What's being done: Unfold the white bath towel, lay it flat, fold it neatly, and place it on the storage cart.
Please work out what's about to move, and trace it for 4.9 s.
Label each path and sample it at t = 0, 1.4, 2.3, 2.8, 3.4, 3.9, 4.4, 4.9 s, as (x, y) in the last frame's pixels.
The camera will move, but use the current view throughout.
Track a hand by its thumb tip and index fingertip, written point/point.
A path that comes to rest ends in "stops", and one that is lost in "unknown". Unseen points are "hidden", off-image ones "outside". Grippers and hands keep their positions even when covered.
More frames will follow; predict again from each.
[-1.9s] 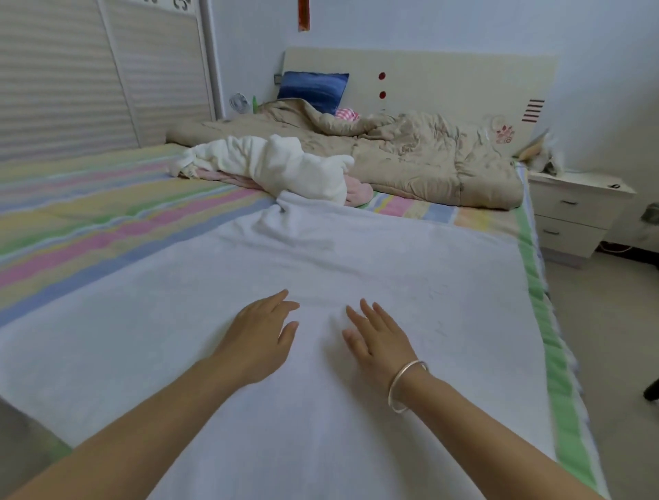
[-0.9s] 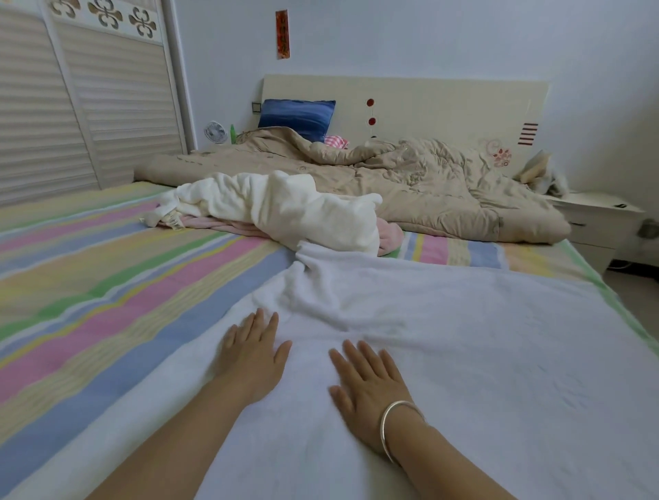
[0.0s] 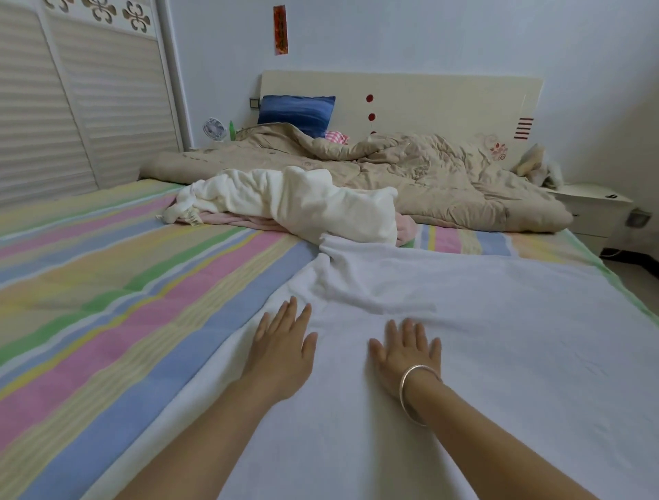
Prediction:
white bath towel: (432, 356) (400, 304) (396, 312) (400, 316) (455, 352) (450, 353) (424, 393) (427, 414)
left hand: (309, 326)/(304, 294) (320, 257)/(311, 267) (307, 257)/(306, 264) (305, 259)/(305, 257) (276, 303)/(287, 301) (282, 335)/(300, 316) (239, 337)/(260, 335) (227, 338)/(227, 341)
right hand: (376, 337)/(393, 316) (342, 178)/(341, 180) (353, 196)/(358, 195) (336, 207)/(338, 200) (363, 299)/(366, 286) (460, 319)/(450, 304) (462, 388)/(469, 376) (486, 443)/(471, 429)

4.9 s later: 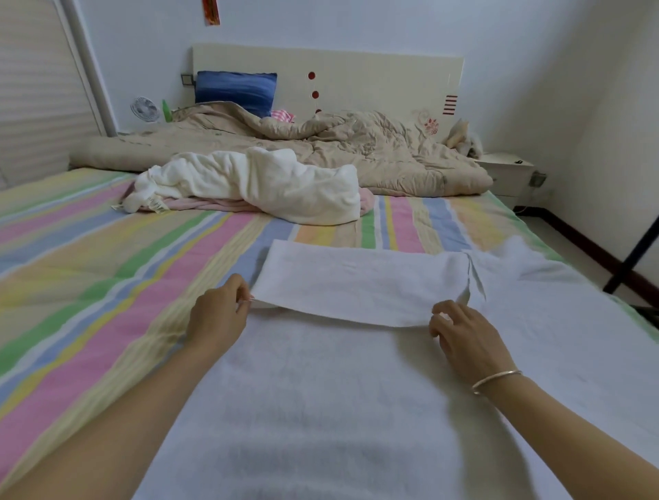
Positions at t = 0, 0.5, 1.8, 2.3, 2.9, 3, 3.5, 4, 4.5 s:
white bath towel: (402, 345) (408, 334) (425, 348) (416, 364) (423, 377) (423, 376) (414, 337) (431, 324) (467, 349)
left hand: (243, 301)/(246, 302) (234, 295)/(261, 290) (225, 337)/(241, 337) (210, 336)/(230, 328) (230, 323)/(256, 327) (284, 324)/(307, 329) (482, 302)/(472, 323) (556, 324)/(580, 331) (596, 387)/(623, 364)
right hand: (453, 343)/(443, 333) (454, 315)/(453, 280) (464, 355)/(455, 341) (480, 348)/(468, 341) (496, 376)/(475, 348) (504, 366)/(482, 336) (540, 285)/(521, 278) (556, 247)/(541, 272) (618, 293)/(617, 313)

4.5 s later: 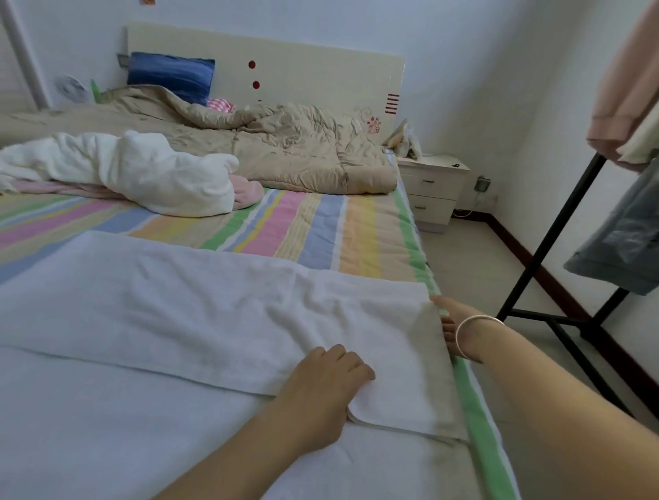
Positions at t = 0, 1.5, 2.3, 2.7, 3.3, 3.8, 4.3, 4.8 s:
white bath towel: (227, 356) (240, 384) (180, 444) (196, 380) (261, 328) (194, 311) (169, 307) (179, 306)
left hand: (336, 402)/(373, 377) (348, 398)/(348, 350) outside (137, 396)/(162, 375) (250, 283)/(251, 282) (139, 310)/(170, 297) outside (42, 275)/(2, 286)
right hand: (423, 299)/(423, 320) (440, 363)/(459, 329) outside (428, 428)/(402, 393) (408, 303)/(407, 286) (214, 326)/(214, 326) (100, 320)/(82, 296) (119, 284)/(129, 266)

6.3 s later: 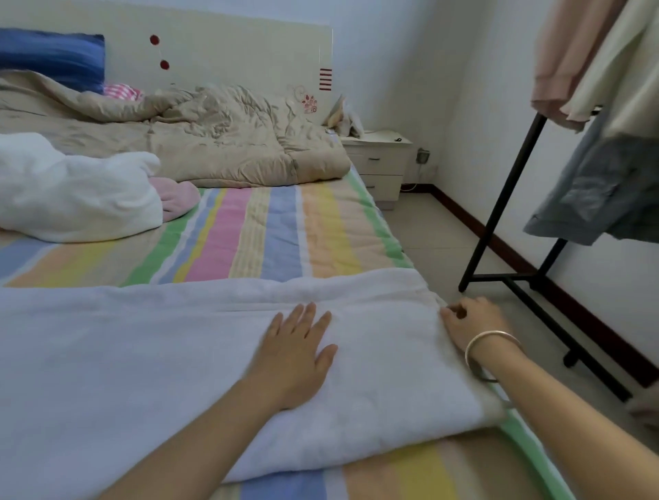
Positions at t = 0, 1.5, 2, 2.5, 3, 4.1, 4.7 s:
white bath towel: (206, 366) (38, 393) outside (17, 406) (77, 387) (151, 410) outside
left hand: (341, 344)/(329, 306) (133, 392)/(106, 356) outside outside (107, 305)/(121, 313) (82, 425)/(125, 455) outside/(2, 290)
right hand: (443, 303)/(448, 312) (219, 312)/(187, 295) outside/(101, 394) (85, 410)/(118, 350) (219, 304)/(207, 310) (219, 374)/(247, 376) (31, 388)/(22, 359)

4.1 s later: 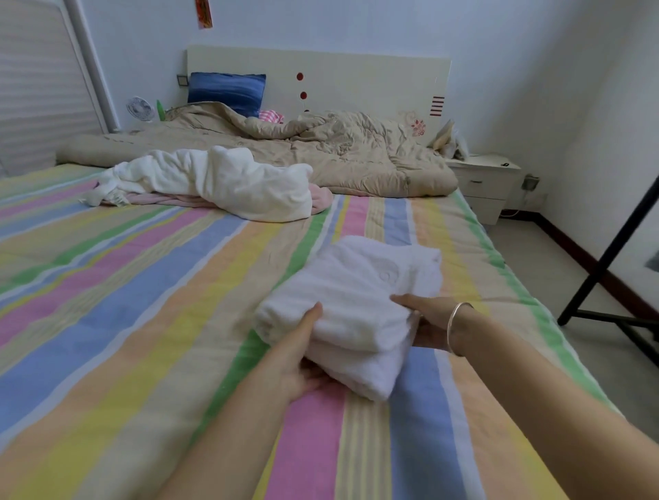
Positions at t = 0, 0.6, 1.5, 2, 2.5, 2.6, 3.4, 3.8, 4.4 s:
white bath towel: (352, 307) (329, 334) (331, 336) (185, 369) outside outside hidden outside outside
left hand: (327, 302)/(327, 334) (285, 254)/(285, 232) (274, 322)/(266, 340) (138, 335)/(135, 342) outside outside unknown
right hand: (385, 299)/(393, 311) (322, 273)/(308, 263) (384, 323)/(420, 334) (282, 339)/(326, 349) outside outside outside outside outside

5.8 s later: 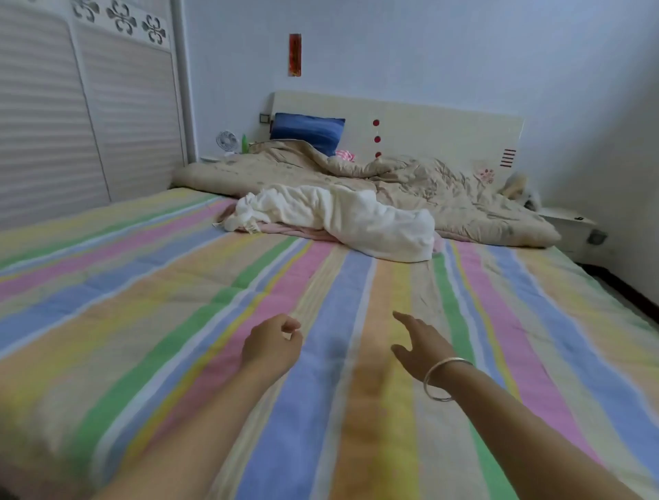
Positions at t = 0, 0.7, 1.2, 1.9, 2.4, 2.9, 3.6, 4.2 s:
cream fluffy bath towel: (338, 216) (338, 216) (332, 219) (323, 239) (350, 335) (280, 348) (292, 319) (264, 338)
left hand: (296, 332)/(299, 326) (334, 282)/(334, 288) (335, 276)/(340, 277) (298, 276)/(307, 291) (316, 319)/(314, 322) (170, 319)/(139, 297) (307, 300)/(298, 284) (150, 281)/(133, 267)
right hand: (392, 343)/(395, 309) (390, 270)/(398, 251) (388, 247)/(392, 244) (375, 303)/(375, 315) (423, 383)/(441, 405) (404, 312)/(403, 319) (353, 294)/(362, 311) (349, 316)/(351, 295)

